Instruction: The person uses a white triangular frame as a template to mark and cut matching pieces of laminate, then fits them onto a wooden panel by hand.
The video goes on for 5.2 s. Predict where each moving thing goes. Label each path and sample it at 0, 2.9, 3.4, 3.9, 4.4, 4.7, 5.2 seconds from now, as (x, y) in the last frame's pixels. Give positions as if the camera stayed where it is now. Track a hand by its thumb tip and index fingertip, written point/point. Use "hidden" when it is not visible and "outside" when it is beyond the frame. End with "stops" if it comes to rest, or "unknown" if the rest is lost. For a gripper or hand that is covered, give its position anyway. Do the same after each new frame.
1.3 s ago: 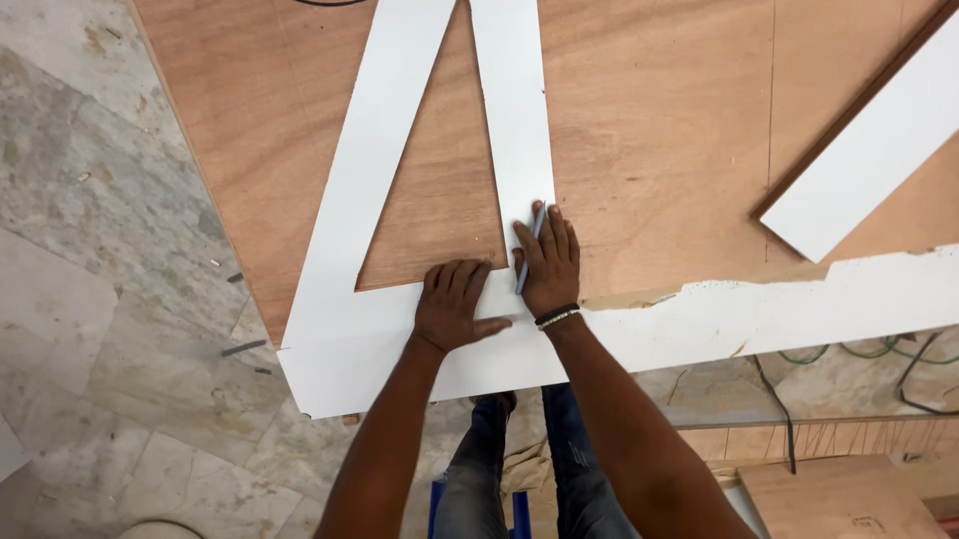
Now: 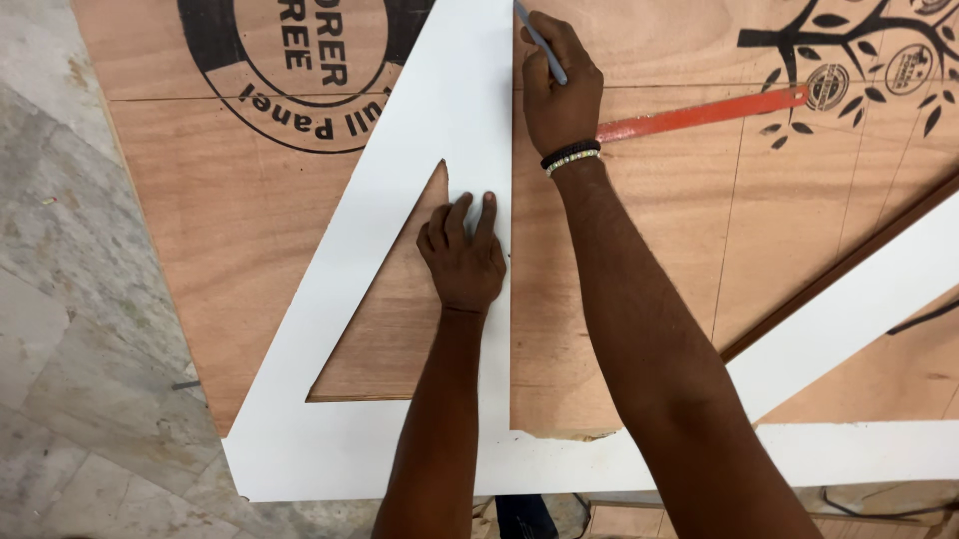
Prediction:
triangular frame, white on one side and plywood on the other: (479, 187) (479, 215) (480, 192) (480, 183) (486, 212) (482, 285) (476, 273)
blue-grey pen: (541, 43) (543, 456) (651, 210) (583, 338) (524, 450) (502, 448) hidden
left hand: (485, 230)/(488, 195) (483, 222)/(488, 191) (486, 222)/(491, 193) (484, 220)/(489, 189) (485, 216)/(488, 188) (402, 277)/(362, 261) (265, 415)/(223, 409)
right hand: (544, 49)/(532, 14) (535, 447)/(529, 415) (645, 212)/(653, 181) (692, 78)/(709, 68) (497, 448)/(509, 416) (476, 453)/(507, 415) (465, 443)/(518, 401)

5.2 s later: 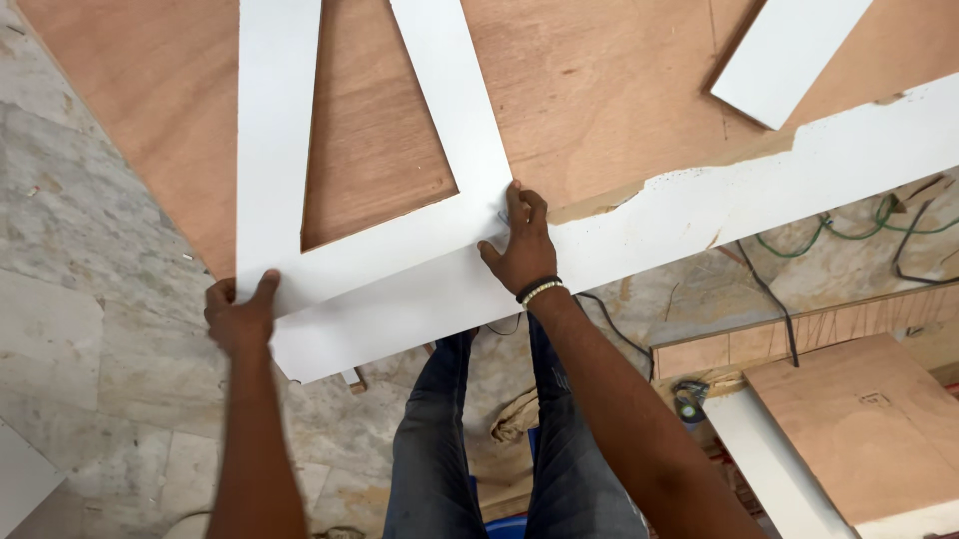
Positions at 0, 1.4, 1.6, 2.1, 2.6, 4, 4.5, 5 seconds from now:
triangular frame, white on one side and plywood on the other: (432, 45) (478, 23) (458, 30) (474, 26) (527, 22) (547, 85) (528, 13) (522, 5)
blue-grey pen: hidden (664, 265) (678, 245) (706, 128) outside outside outside outside
left hand: (274, 274)/(233, 282) (574, 257)/(540, 210) (565, 259)/(531, 218) (577, 223)/(541, 191) (564, 219)/(520, 183) (532, 220)/(518, 203) stops
right hand: (482, 246)/(521, 176) (645, 236)/(647, 243) (650, 217)/(660, 238) (682, 171)/(679, 197) (684, 38)/outside (710, 44)/outside (698, 46)/outside (688, 46)/outside

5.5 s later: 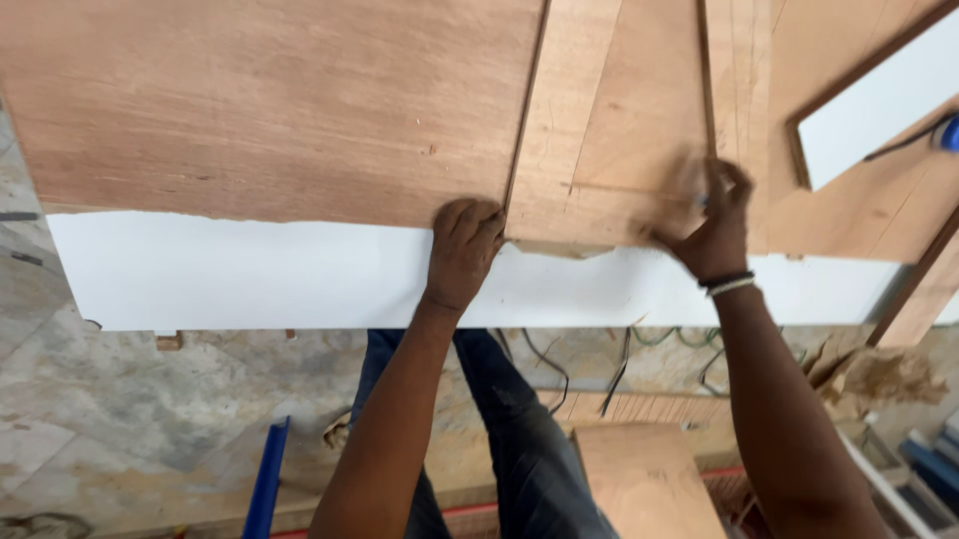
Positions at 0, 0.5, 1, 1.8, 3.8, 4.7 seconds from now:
triangular frame, white on one side and plywood on the other: (572, 60) (561, 115) (581, 33) (587, 6) (811, 117) (571, 19)
blue-grey pen: (700, 201) (671, 228) (671, 230) (676, 232) (727, 240) (773, 255)
right hand: (646, 223)/(718, 154) (644, 249)/(670, 188) (650, 249)/(667, 190) (653, 253)/(667, 189) (728, 243)/(741, 236) (733, 254)/(755, 236)

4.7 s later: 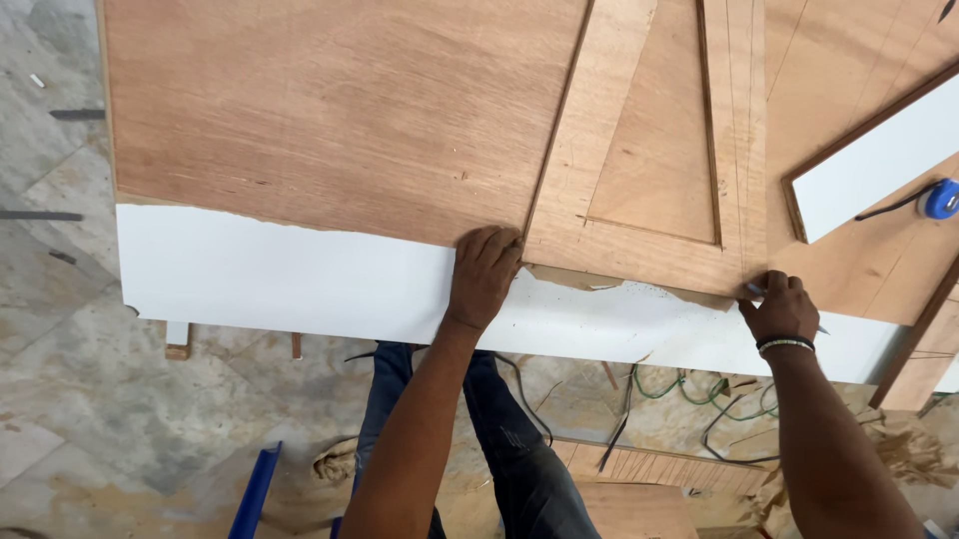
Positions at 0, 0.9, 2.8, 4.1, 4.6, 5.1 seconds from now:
triangular frame, white on one side and plywood on the other: (602, 75) (604, 89) (620, 39) stops
blue-grey pen: (779, 302) (789, 303) hidden outside hidden hidden
left hand: (523, 262)/(521, 245) (526, 260)/(525, 244) (314, 482)/(316, 444) outside (619, 488)/(577, 442) (756, 417)/(708, 394)

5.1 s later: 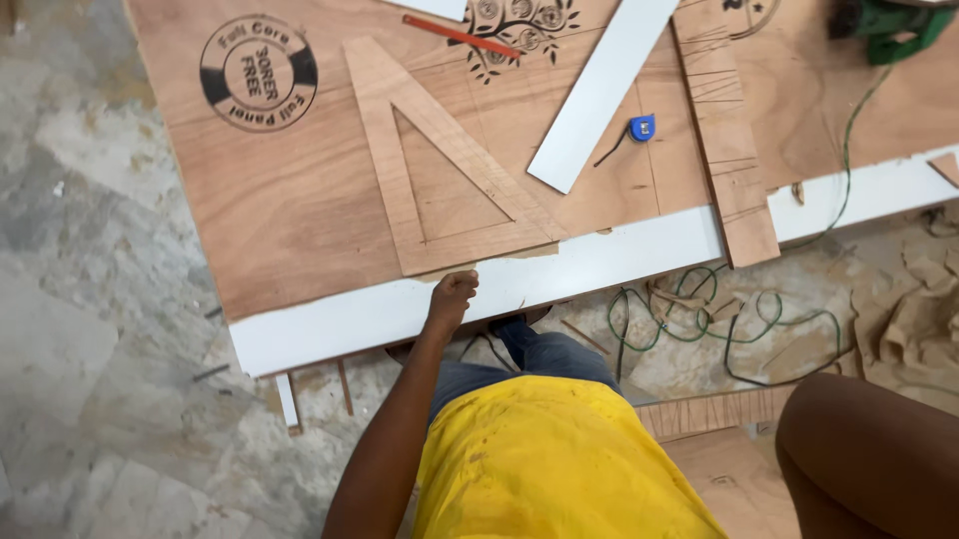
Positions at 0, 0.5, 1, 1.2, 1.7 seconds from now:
triangular frame, white on one side and plywood on the other: (385, 157) (385, 157) (390, 162) (402, 160) (400, 200)
left hand: (473, 274)/(474, 279) (490, 291)/(472, 260) (492, 257)/(489, 225) (502, 265)/(490, 221) (463, 286)/(449, 263)

